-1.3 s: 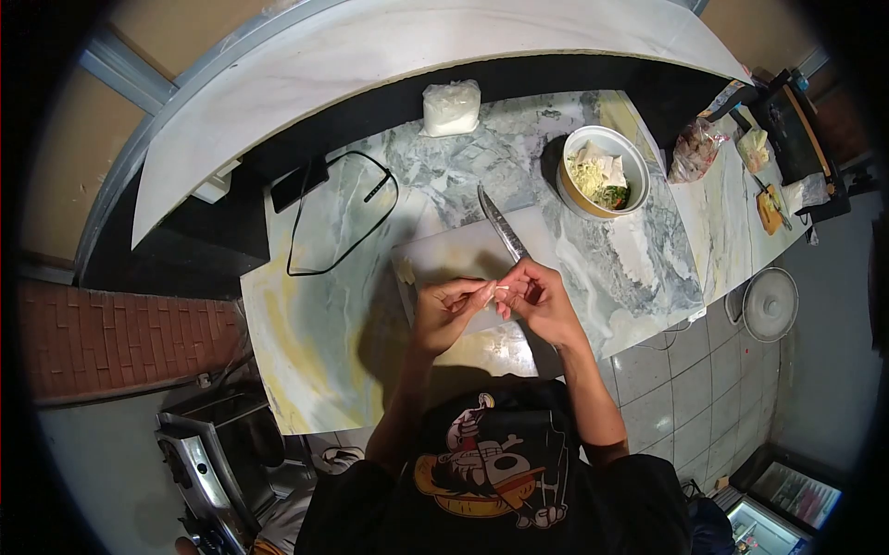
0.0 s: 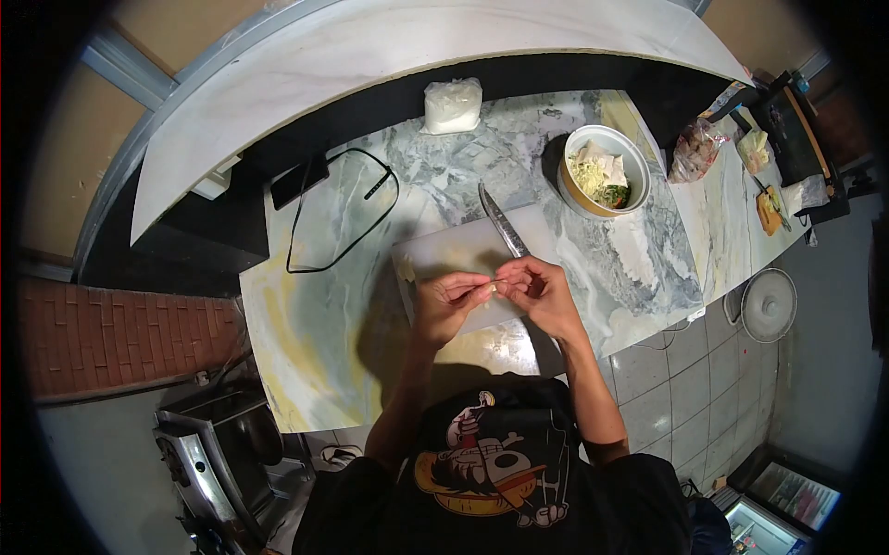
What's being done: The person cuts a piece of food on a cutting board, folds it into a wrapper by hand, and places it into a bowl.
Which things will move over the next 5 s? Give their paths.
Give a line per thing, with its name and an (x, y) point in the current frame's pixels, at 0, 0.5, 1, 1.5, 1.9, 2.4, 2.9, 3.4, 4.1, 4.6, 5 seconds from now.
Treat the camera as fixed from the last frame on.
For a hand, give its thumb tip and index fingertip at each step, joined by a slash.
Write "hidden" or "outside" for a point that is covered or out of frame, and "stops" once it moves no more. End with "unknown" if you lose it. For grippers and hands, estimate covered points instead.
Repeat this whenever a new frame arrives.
small pale garlic clove: (493, 286) (479, 272) (482, 267) (481, 267) (478, 259) stops
long steel kitchen knife: (521, 253) (521, 253) (523, 252) (514, 257) (501, 254) (482, 254) (477, 253) (476, 252) (481, 261) stops
left hand: (487, 292)/(488, 280) (471, 273)/(476, 265) (472, 272)/(474, 269) (470, 272)/(480, 265) (461, 274)/(479, 260) (461, 272)/(473, 258) stops
right hand: (501, 288)/(502, 279) (497, 281)/(498, 270) (536, 280)/(549, 268) (523, 293)/(536, 279) (512, 301)/(521, 285) (501, 304)/(497, 266) (495, 307)/(490, 267) (491, 314)/(488, 269) (501, 327)/(497, 285) stops

